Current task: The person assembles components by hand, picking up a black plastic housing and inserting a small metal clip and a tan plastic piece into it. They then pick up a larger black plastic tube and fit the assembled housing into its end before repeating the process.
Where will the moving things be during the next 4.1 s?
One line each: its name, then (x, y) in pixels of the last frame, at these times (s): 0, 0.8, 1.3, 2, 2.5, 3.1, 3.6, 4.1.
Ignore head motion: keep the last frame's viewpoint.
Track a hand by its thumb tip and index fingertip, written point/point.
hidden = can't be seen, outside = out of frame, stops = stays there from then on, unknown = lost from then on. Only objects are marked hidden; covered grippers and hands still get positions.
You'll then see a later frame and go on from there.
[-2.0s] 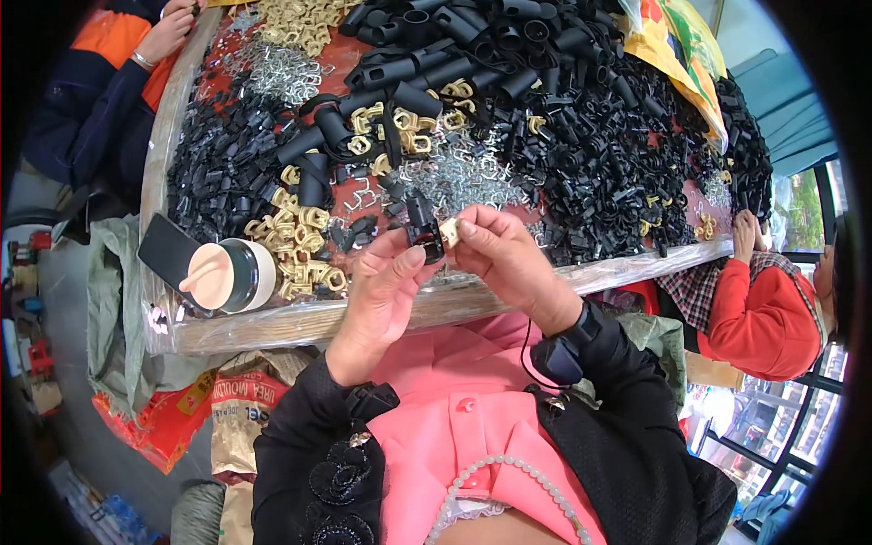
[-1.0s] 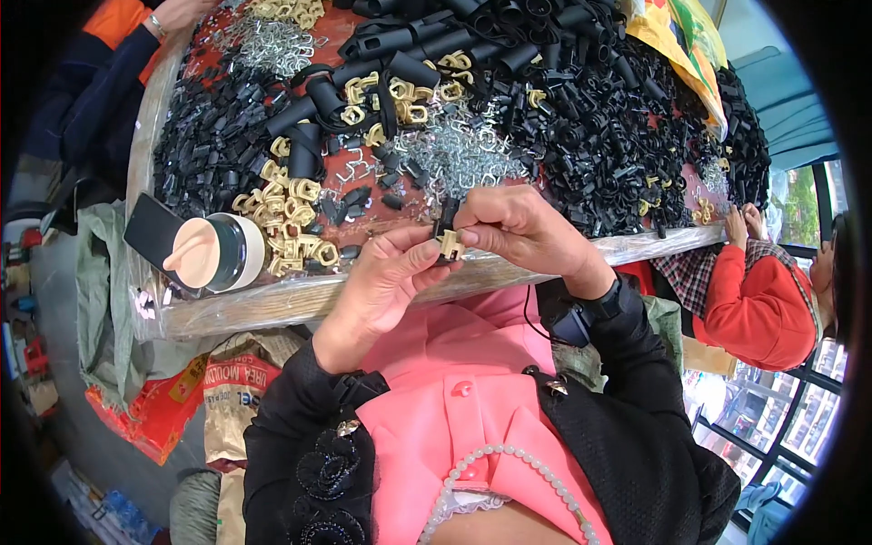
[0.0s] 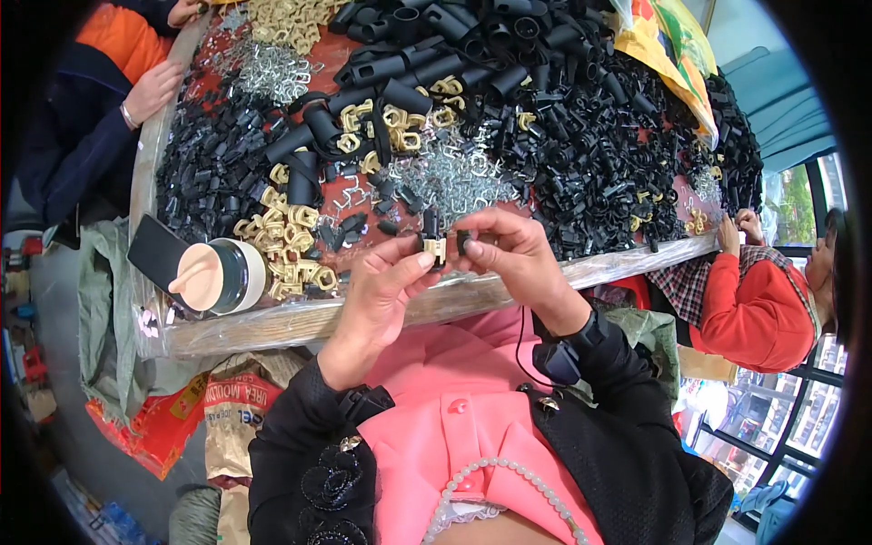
black plastic housing: (432, 238) (448, 248) (430, 235) (398, 206) (382, 188) (410, 210) (438, 248) (443, 273)
tan plastic piece: (433, 251) (438, 261) (420, 242) (386, 211) (373, 199) (395, 220) (431, 241) (443, 269)
small black plastic cap: (462, 243) (442, 253) hidden hidden hidden hidden hidden hidden
black plastic tube with strap: (406, 97) (406, 97) (404, 93) (437, 147) (464, 117) (516, 194) (495, 247) (481, 273)
left hand: (427, 255)/(438, 240) (441, 262)/(458, 247) (420, 245)/(429, 234) (382, 215)/(387, 199) (373, 208)/(378, 194) (392, 217)/(399, 203) (431, 246)/(435, 235) (451, 281)/(449, 264)
right hand: (466, 253)/(455, 231) (449, 280)/(444, 244) (413, 106)/(416, 83) (442, 148)/(443, 122) (466, 134)/(464, 99) (542, 167)/(510, 151) (481, 276)/(473, 227) (475, 300)/(461, 252)

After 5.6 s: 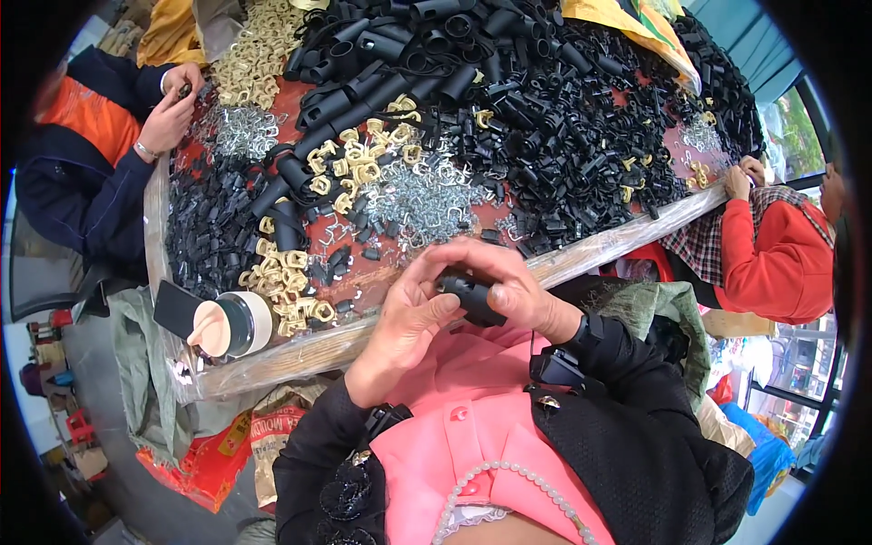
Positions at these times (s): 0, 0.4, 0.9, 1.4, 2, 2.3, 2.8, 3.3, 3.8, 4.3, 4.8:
black plastic tube with strap: (473, 297) (516, 304) hidden hidden hidden hidden hidden hidden hidden hidden hidden
black plastic housing: hidden hidden hidden hidden (340, 243) (334, 265) (375, 271) (404, 255) (419, 272) (428, 291) (430, 275)
small metal clip: hidden hidden hidden hidden hidden hidden (399, 260) (425, 257) hidden hidden hidden
left hand: (458, 298)/(450, 248) (485, 311)/(474, 256) (379, 250)/(357, 213) (506, 212)/(493, 190) (356, 249)/(347, 234) (344, 272)/(334, 253) (399, 268)/(395, 262) (394, 249)/(417, 242) (402, 267)/(430, 261) (424, 290)/(445, 284) (421, 280)/(444, 277)
right hand: (491, 300)/(436, 256) (545, 315)/(494, 272) (641, 303)/(647, 287) (530, 205)/(526, 184) (438, 252)/(424, 234) (401, 245)/(397, 240) (402, 261)/(411, 263) (431, 257)/(441, 256) (436, 275)/(429, 269) (444, 295)/(444, 289) (446, 289)/(441, 281)

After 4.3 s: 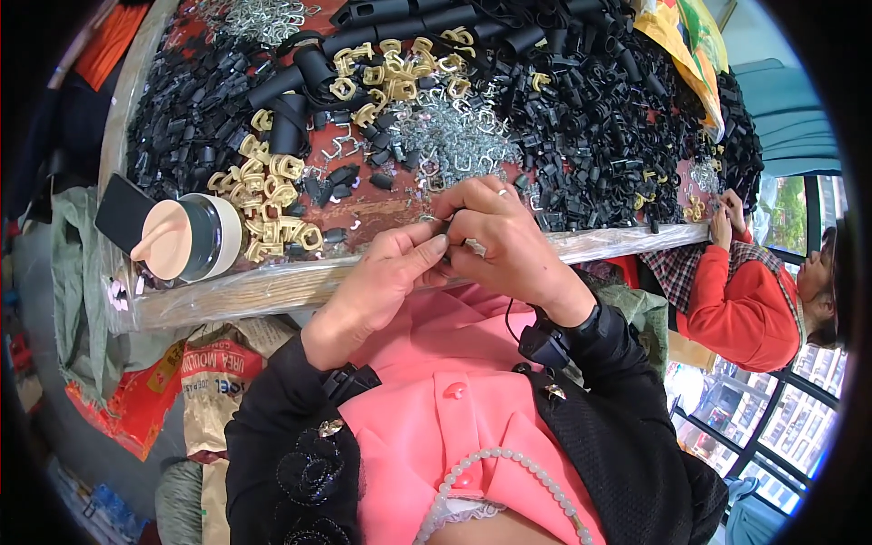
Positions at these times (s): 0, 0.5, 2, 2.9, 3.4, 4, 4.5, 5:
black plastic housing: (444, 240) (451, 223) (420, 184) (426, 163) (435, 175) (441, 186) (445, 197) (449, 209)
small metal clip: hidden hidden hidden (451, 177) (450, 196) (460, 191) (450, 206) (453, 220)
left hand: (442, 237)/(461, 237) (443, 225)/(463, 228) (405, 196)/(423, 187) (408, 175)/(426, 159) (414, 191)/(437, 174) (416, 195)/(442, 187) (426, 205)/(447, 199) (436, 221)/(453, 214)
right hand: (462, 249)/(466, 242) (464, 242)/(464, 233) (489, 122)/(490, 117) (463, 175)/(454, 194) (453, 204)/(466, 216) (473, 197)/(472, 198) (466, 206)/(475, 204) (463, 228)/(474, 221)

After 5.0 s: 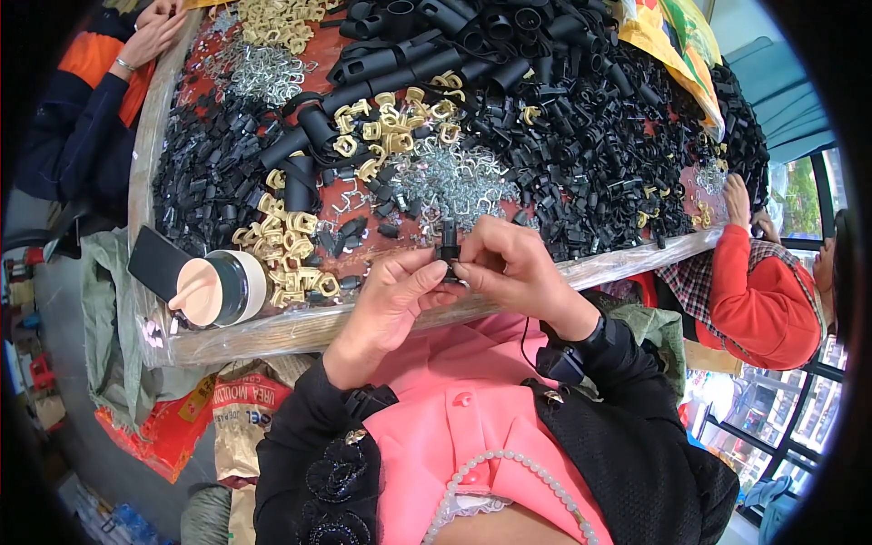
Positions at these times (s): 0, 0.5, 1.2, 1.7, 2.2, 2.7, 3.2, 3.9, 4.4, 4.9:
black plastic housing: (448, 253) (377, 236) (421, 231) (455, 249) (451, 247) (441, 249) (445, 232) (470, 260) (450, 253) (429, 230)
tan plastic piece: hidden hidden (445, 226) (456, 252) (452, 248) (440, 257) (446, 241) hidden hidden hidden
small black plastic cap: hidden hidden hidden hidden hidden hidden (510, 193) (465, 266) hidden hidden
black plastic tube with strap: (511, 72) (511, 72) (511, 72) (511, 72) (511, 72) (511, 72) (511, 72) (511, 72) (511, 71) (532, 91)
left hand: (436, 265)/(453, 257) (372, 252)/(384, 238) (412, 247)/(422, 231) (437, 255)/(452, 248) (428, 251)/(447, 252) (431, 255)/(449, 250) (439, 245)/(452, 235) (452, 263)/(474, 269) (440, 252)/(455, 248) (415, 237)/(429, 225)
right hand: (462, 269)/(472, 263) (381, 196)/(389, 182) (452, 208)/(451, 221) (461, 236)/(466, 238) (455, 229)/(464, 231) (504, 208)/(511, 195) (514, 195)/(507, 187) (464, 278)/(467, 254) (508, 96)/(499, 71) (536, 88)/(529, 78)

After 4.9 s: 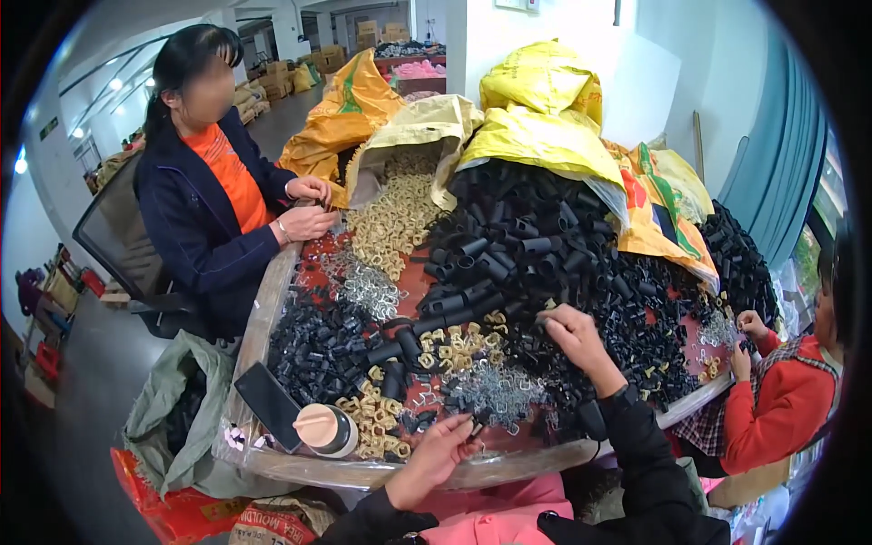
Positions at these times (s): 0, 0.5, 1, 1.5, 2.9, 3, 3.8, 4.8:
black plastic housing: (478, 422) (486, 437) (489, 429) (487, 434) (493, 435) (497, 435) (485, 430) hidden
black plastic tube with strap: (548, 324) (522, 430) (518, 422) (512, 432) (519, 445) (525, 441) (510, 431) (561, 444)
left hand: (468, 426)/(478, 419) (486, 436)/(488, 425) (483, 427)/(485, 419) (490, 432)/(490, 425) (491, 429)/(492, 415) (478, 420)/(482, 412) (482, 379)/(491, 377) (534, 381)/(539, 377)
right hand: (550, 322)/(547, 314) (526, 413)/(520, 414) (528, 396)/(514, 405) (526, 409)/(511, 417) (524, 486)/(493, 419) (538, 475)/(492, 421) (520, 437)/(479, 421) (564, 432)/(536, 427)

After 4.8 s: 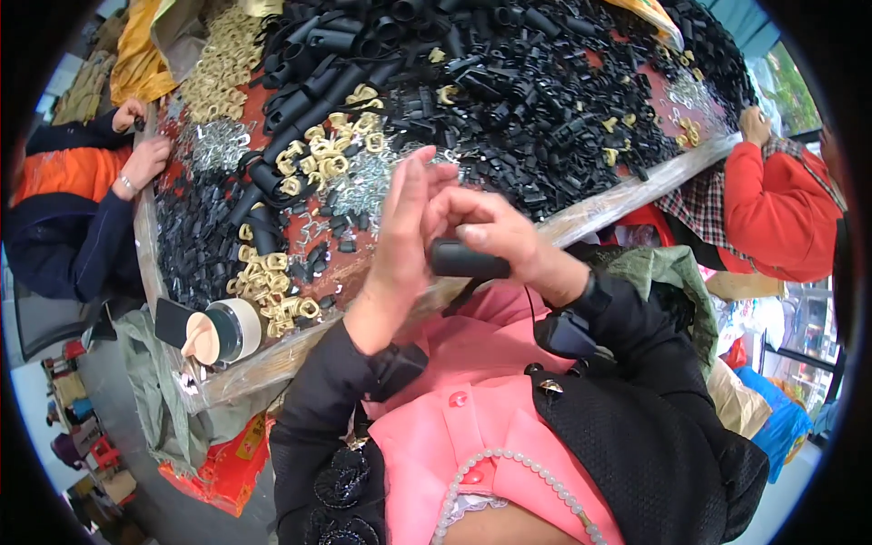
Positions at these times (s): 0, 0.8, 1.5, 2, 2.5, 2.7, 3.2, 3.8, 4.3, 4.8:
black plastic housing: hidden hidden (365, 259) (412, 238) (430, 245) (436, 253) (424, 246) (428, 260) (416, 242) (407, 241)
left hand: (406, 160)/(431, 150) (410, 148)/(406, 133) (363, 251)/(359, 247) (379, 236)/(397, 232) (416, 254)/(431, 247) (426, 263)/(438, 255) (405, 258)/(423, 252) (408, 257)/(427, 254) (397, 256)/(417, 247) (390, 255)/(409, 246)
right hand: (474, 232)/(437, 230) (503, 220)/(502, 212) (483, 207)/(484, 201) (434, 252)/(434, 245) (443, 256)/(439, 250) (446, 260)/(444, 255) (454, 271)/(436, 251) (445, 295)/(421, 261) (442, 217)/(427, 189) (433, 170)/(434, 163)

